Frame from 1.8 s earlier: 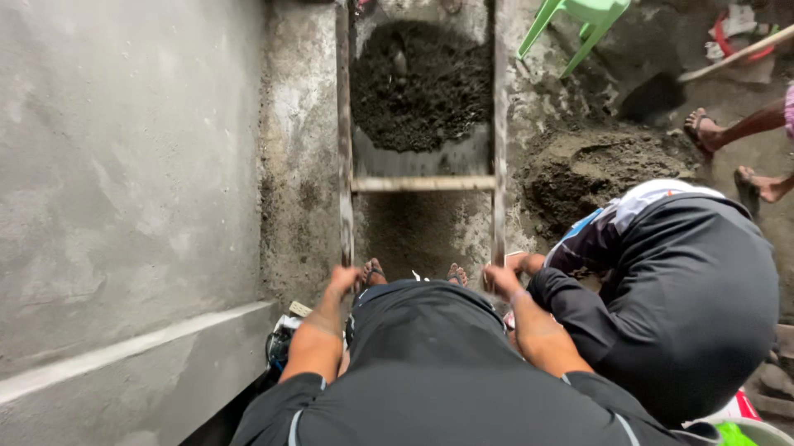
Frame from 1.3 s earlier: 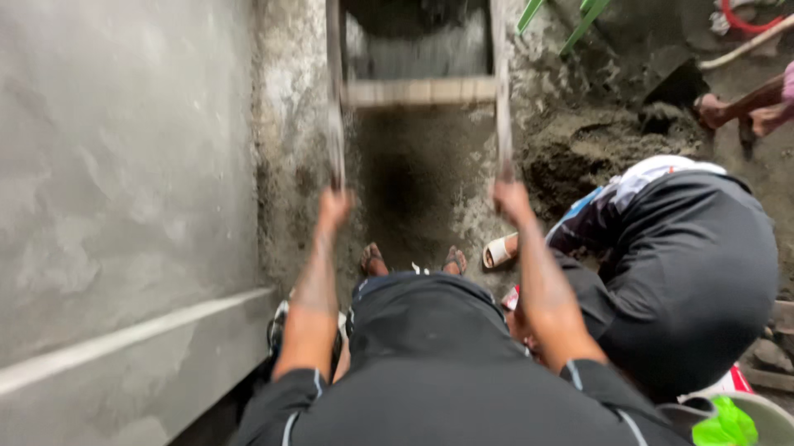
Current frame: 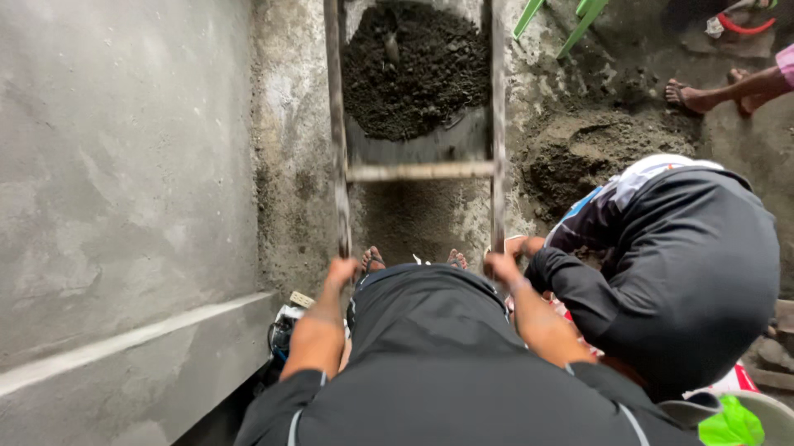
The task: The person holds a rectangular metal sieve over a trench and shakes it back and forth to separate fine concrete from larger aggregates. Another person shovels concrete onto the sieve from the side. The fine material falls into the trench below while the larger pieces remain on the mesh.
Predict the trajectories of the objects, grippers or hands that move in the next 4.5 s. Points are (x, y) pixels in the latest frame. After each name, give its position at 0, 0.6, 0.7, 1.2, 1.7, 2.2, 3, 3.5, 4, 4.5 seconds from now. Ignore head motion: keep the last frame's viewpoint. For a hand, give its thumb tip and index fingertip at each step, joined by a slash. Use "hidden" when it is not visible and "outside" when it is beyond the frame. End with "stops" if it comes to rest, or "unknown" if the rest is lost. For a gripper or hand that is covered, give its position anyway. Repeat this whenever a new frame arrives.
wood-framed mesh sieve: (417, 93) (417, 66) (417, 90) (419, 27) (422, 87) (414, 27) (412, 49) (418, 90) (421, 33) (418, 99)
left hand: (367, 265)/(366, 272) (365, 227)/(355, 230) (365, 262)/(365, 273) (358, 133)/(353, 145) (373, 272)/(367, 276) (346, 123)/(340, 130) (343, 142)/(351, 184) (351, 246)/(361, 282) (340, 108)/(350, 152) (356, 249)/(365, 282)
right hand: (472, 261)/(472, 263) (479, 226)/(485, 229) (473, 259)/(479, 256) (493, 138)/(496, 148) (477, 269)/(481, 266) (493, 124)/(496, 129) (480, 172)/(482, 180) (475, 264)/(480, 261) (492, 135)/(495, 148) (476, 271)/(483, 272)

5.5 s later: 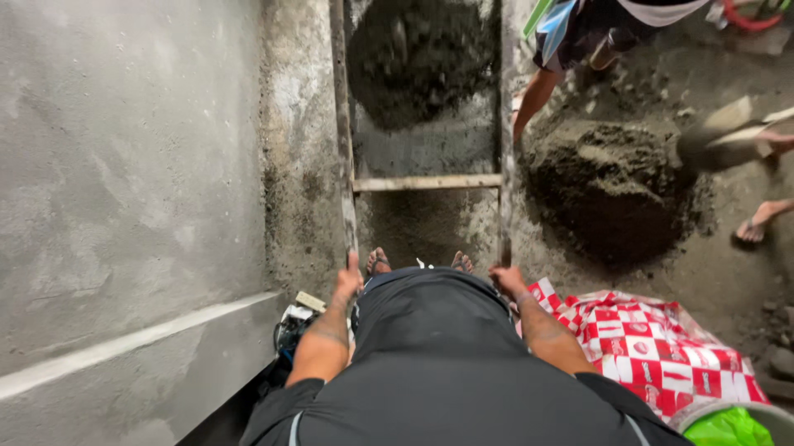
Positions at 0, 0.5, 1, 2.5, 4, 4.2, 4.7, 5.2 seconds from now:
wood-framed mesh sieve: (426, 99) (428, 57) (417, 88) (421, 88) (432, 43) (424, 39) (423, 74) (422, 57)
left hand: (359, 245)/(371, 283) (351, 148)/(360, 194) (353, 223)/(363, 261) (359, 238)/(364, 276) (352, 118)/(358, 160) (340, 161)/(352, 192) (356, 216)/(368, 256) (356, 207)/(363, 237)
right hand: (480, 268)/(481, 267) (500, 174)/(502, 179) (476, 248)/(480, 252) (488, 245)/(488, 260) (499, 141)/(502, 161) (497, 180)/(500, 184) (484, 243)/(486, 242) (497, 217)/(506, 199)

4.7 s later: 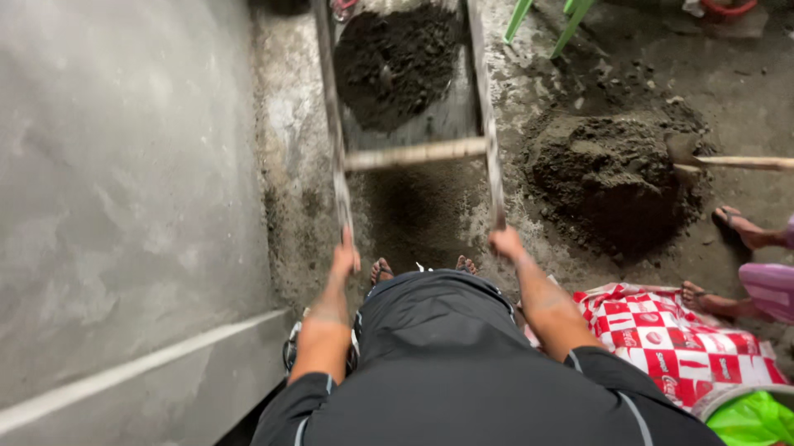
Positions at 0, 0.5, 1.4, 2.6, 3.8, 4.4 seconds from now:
wood-framed mesh sieve: (406, 82) (403, 66) (403, 54) (408, 104) (405, 92) (409, 104)
left hand: (351, 224)/(366, 262) (350, 214)/(359, 244) (352, 177)/(360, 215) (358, 264)/(370, 299) (349, 235)/(361, 245) (364, 260)/(371, 298)
right hand: (480, 242)/(482, 241) (490, 214)/(499, 197) (486, 195)/(490, 188) (482, 277)/(488, 279) (483, 243)/(483, 253) (487, 270)/(490, 276)

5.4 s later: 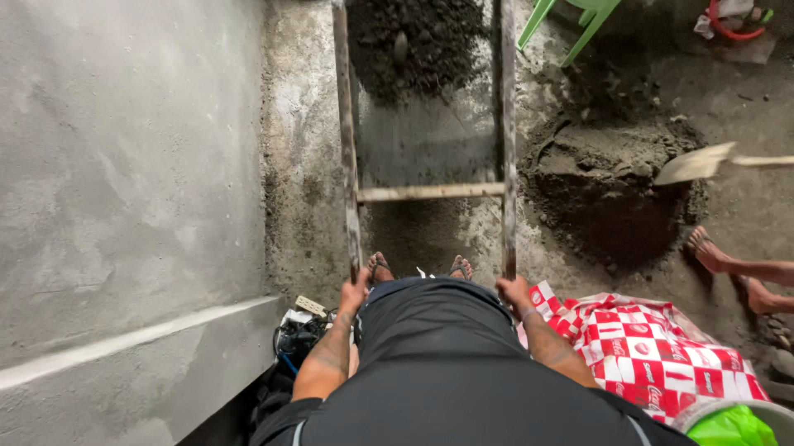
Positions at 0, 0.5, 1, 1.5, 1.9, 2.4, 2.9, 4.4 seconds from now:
wood-framed mesh sieve: (427, 105) (423, 49) (426, 110) (428, 61) (431, 119) (430, 52) (429, 104) (428, 93)
left hand: (374, 263)/(376, 293) (359, 143)/(359, 153) (381, 287)/(372, 291) (363, 154)/(355, 159) (379, 273)/(370, 286) (341, 106)/(354, 145) (363, 247)/(372, 284) (353, 198)/(366, 235)
right hand: (488, 281)/(491, 286) (496, 143)/(502, 151) (475, 278)/(480, 288) (507, 169)/(504, 178) (492, 261)/(492, 289) (529, 111)/(513, 137) (504, 246)/(487, 281) (519, 194)/(491, 215)

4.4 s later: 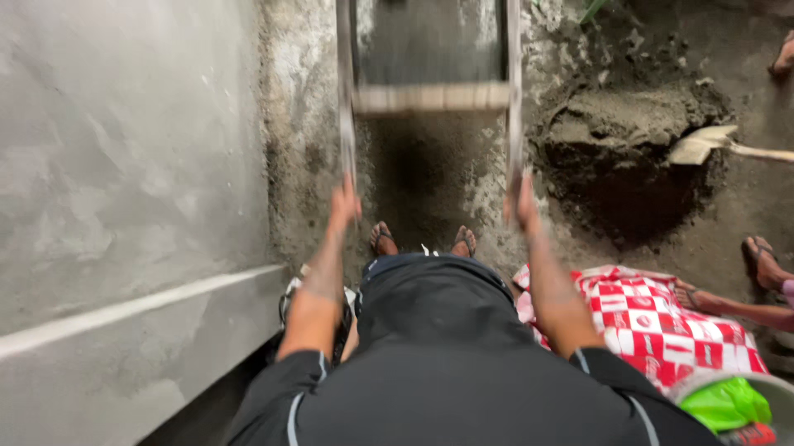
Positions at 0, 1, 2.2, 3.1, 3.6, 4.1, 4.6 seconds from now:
left hand: (349, 167)/(363, 206) (361, 214)/(370, 255) (360, 204)/(368, 239) (358, 223)/(367, 223) (350, 154)/(360, 197) (360, 180)/(369, 218) (360, 197)/(368, 236)
right hand: (524, 164)/(493, 186) (514, 212)/(506, 234) (508, 200)/(486, 242) (502, 212)/(496, 236) (522, 144)/(501, 171) (504, 180)/(498, 200) (516, 190)/(498, 224)

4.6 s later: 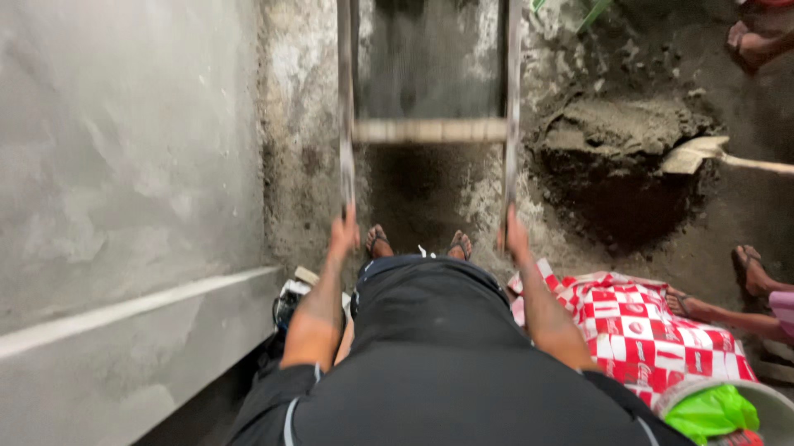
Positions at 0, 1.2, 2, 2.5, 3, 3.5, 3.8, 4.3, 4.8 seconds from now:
wood-framed mesh sieve: (429, 67) (429, 73) (430, 89) (431, 28) (430, 93) (431, 31) (430, 84) (433, 20) (429, 83)
left hand: (357, 200)/(364, 239) (357, 225)/(363, 264) (362, 242)/(366, 272) (347, 98)/(351, 132) (359, 247)/(365, 283) (340, 110)/(356, 166) (358, 244)/(367, 280) (355, 85)/(357, 125) (360, 241)/(365, 272)
right hand: (512, 196)/(494, 229) (501, 227)/(487, 256) (498, 244)/(492, 269) (536, 96)/(517, 129) (504, 246)/(489, 275) (543, 97)/(515, 138) (512, 241)/(487, 271) (538, 78)/(529, 102) (503, 239)/(485, 271)

